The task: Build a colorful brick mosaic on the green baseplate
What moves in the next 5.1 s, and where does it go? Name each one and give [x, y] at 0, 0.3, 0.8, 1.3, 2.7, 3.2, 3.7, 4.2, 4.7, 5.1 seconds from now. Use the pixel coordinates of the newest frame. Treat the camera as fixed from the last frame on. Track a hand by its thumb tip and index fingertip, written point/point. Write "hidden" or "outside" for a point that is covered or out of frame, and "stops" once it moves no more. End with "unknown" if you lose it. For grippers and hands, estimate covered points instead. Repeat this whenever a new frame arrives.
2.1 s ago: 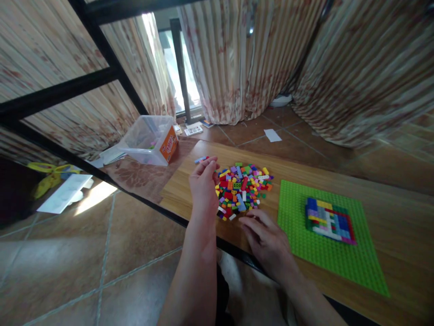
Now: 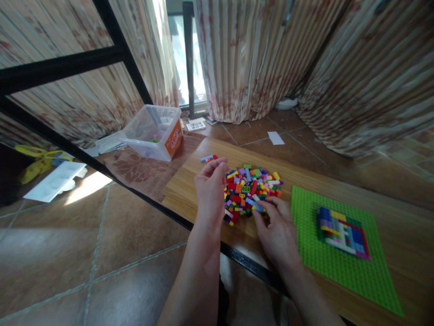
light blue brick: [258, 207] [255, 207] [278, 204] [291, 211] [371, 222] [336, 227] [333, 229] stops
left hand: [228, 165]/[230, 162] [240, 168]/[242, 167] [278, 192]/[279, 198] [290, 201]/[286, 210] [255, 191]/[259, 190] [295, 206]/[302, 206] [320, 241]/[326, 239] [320, 244]/[322, 237] [321, 253]/[319, 234] [320, 256]/[318, 234]
right hand: [256, 210]/[255, 202] [257, 208]/[252, 202] [284, 199]/[273, 210] [289, 203]/[278, 208] [365, 222]/[353, 214] [333, 231]/[321, 226] [331, 231]/[321, 228] [333, 230]/[329, 232] stops

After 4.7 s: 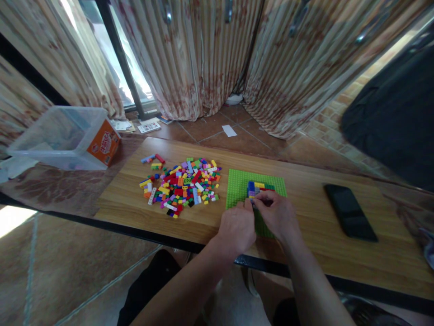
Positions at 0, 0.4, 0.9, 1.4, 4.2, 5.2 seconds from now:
left hand: [248, 220]/[249, 206] [249, 223]/[249, 206] [248, 215]/[249, 210] [247, 214]/[250, 211] [229, 183]/[234, 191] [247, 214]/[249, 216]

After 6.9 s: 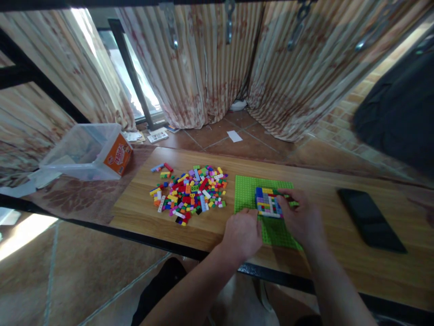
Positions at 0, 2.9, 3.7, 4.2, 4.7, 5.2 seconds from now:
multicolored brick mosaic: [270, 203] [270, 210] [267, 210] stops
red brick: hidden [181, 189] [242, 198] [248, 191] [253, 194] [254, 195]
left hand: [258, 223]/[258, 217] [178, 194]/[185, 189] [240, 202]/[245, 198] [245, 194]/[253, 191] [251, 196]/[257, 193] [252, 199]/[257, 195]
right hand: [277, 197]/[275, 193] [284, 204]/[284, 211] [279, 204]/[276, 209] stops

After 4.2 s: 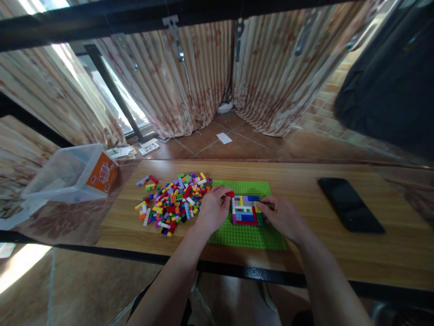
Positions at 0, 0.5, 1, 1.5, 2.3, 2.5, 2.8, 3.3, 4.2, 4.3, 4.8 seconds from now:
left hand: [227, 197]/[235, 193] [233, 199]/[239, 195] [235, 201]/[240, 196] [236, 202]/[239, 194] [228, 200]/[232, 191] [226, 201]/[231, 190] [227, 202]/[231, 190] [228, 202]/[234, 190] stops
right hand: [257, 203]/[257, 208] [258, 203]/[257, 208] [259, 202]/[258, 206] [263, 198]/[262, 201] [240, 197]/[238, 195] [241, 196]/[241, 195] [241, 197]/[243, 197] [238, 202]/[241, 202] [239, 203]/[235, 199] stops

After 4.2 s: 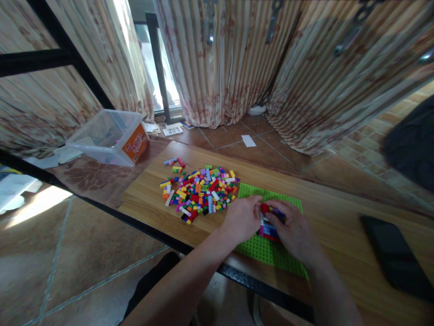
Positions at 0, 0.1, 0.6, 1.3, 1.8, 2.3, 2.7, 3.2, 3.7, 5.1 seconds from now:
left hand: [257, 208]/[264, 199] [257, 208]/[264, 200] [257, 211]/[264, 202] [265, 205]/[270, 211] [263, 207]/[267, 214] unknown
right hand: [268, 212]/[262, 206] [268, 212]/[262, 206] [266, 211]/[260, 206] [286, 213]/[280, 210] stops

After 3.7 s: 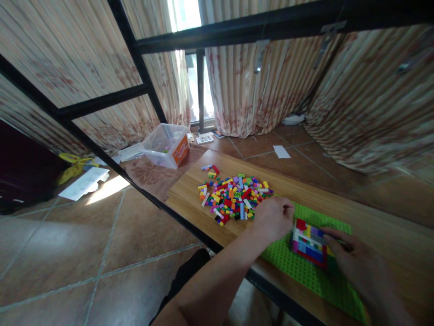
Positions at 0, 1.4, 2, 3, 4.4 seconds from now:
orange brick: hidden [244, 187] [310, 223] stops
left hand: [289, 209]/[294, 211] [244, 192]/[248, 188] [322, 232]/[315, 225] [295, 225]/[299, 214] [302, 234]/[309, 223]
right hand: [324, 235]/[320, 233] [324, 233]/[317, 230] [307, 233]/[303, 216] [312, 224]/[305, 218] [310, 226]/[300, 221]

